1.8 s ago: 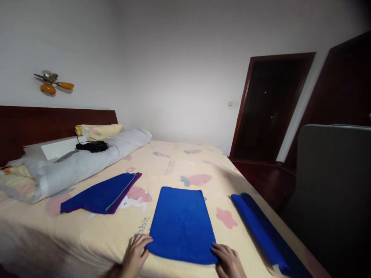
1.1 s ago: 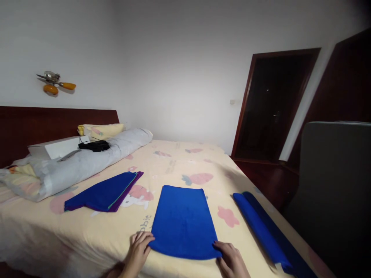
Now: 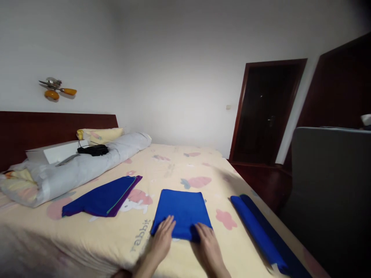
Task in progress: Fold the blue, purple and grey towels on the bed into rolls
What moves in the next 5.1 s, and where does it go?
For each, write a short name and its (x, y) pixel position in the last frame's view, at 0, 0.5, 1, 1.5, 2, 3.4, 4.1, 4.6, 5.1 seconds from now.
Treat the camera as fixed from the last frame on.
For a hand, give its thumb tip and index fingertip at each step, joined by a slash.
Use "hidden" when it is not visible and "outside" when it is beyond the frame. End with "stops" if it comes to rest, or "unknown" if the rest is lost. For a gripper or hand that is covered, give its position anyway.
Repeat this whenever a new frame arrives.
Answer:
blue towel: (182, 215) (182, 215) (183, 215) (182, 226) (183, 222) (182, 225) (181, 224) (181, 226) (181, 223)
left hand: (166, 233)/(175, 220) (157, 238)/(163, 223) (150, 234)/(162, 229) (149, 242)/(155, 236) (176, 244)/(182, 226) unknown
right hand: (197, 237)/(194, 225) (208, 242)/(203, 228) (214, 242)/(205, 234) (216, 246)/(210, 245) (190, 244)/(185, 227) (213, 228)/(210, 224) (209, 242)/(200, 226) (212, 235)/(206, 228) (209, 221)/(207, 218)

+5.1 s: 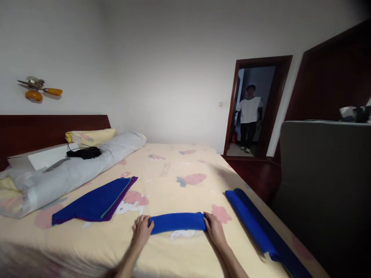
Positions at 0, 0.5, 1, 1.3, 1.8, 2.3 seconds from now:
blue towel: (178, 222) (178, 221) (178, 221) (178, 218) (222, 214) (230, 200)
left hand: (149, 222)/(151, 219) (175, 233)/(181, 213) (154, 232)/(156, 216) (153, 231)/(155, 216) (153, 232)/(155, 222) (153, 232)/(155, 222)
right hand: (205, 217)/(203, 214) (180, 232)/(175, 215) (205, 229)/(197, 214) (203, 213)/(197, 207) (216, 188)/(210, 181) (234, 173)/(229, 168)

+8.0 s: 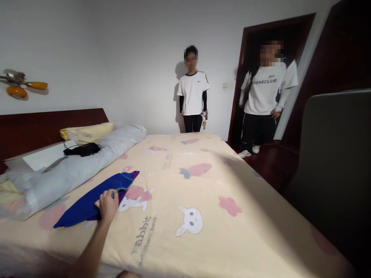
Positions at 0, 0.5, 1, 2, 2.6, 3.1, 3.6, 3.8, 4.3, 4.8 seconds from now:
blue towel with green trim: (97, 199) (98, 201) (160, 227) (193, 222) (191, 228) (202, 238) (200, 237) (197, 233) (196, 222) (194, 221)
left hand: (115, 191)/(115, 193) (107, 190)/(111, 190) (209, 240)/(212, 244) unknown

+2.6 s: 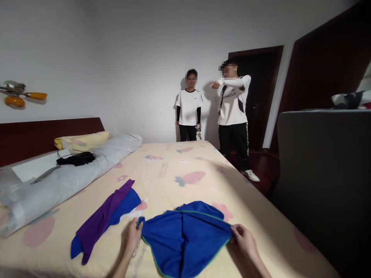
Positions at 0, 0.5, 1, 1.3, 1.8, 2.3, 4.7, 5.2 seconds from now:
blue towel with green trim: (185, 237) (197, 248) (195, 247) (192, 243) (190, 231) (188, 231) hidden (191, 228)
left hand: (141, 222)/(140, 223) (136, 258)/(139, 246) (178, 224)/(180, 225) (165, 218)/(166, 221) (152, 203)/(149, 206) (145, 200)/(142, 202) unknown
right hand: (230, 226)/(231, 232) (269, 247)/(268, 243) (197, 234)/(195, 231) (204, 223)/(204, 228) (240, 203)/(239, 204) unknown

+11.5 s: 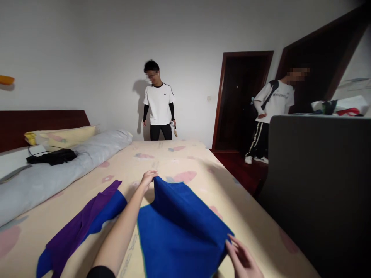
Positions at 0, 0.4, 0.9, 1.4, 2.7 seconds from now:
blue towel with green trim: (180, 228) (180, 217) (173, 207) (173, 194) (177, 229)
left hand: (159, 172)/(158, 172) (138, 178)/(139, 176) (130, 179)/(129, 178) (133, 167)/(132, 169) (126, 270)/(131, 269)

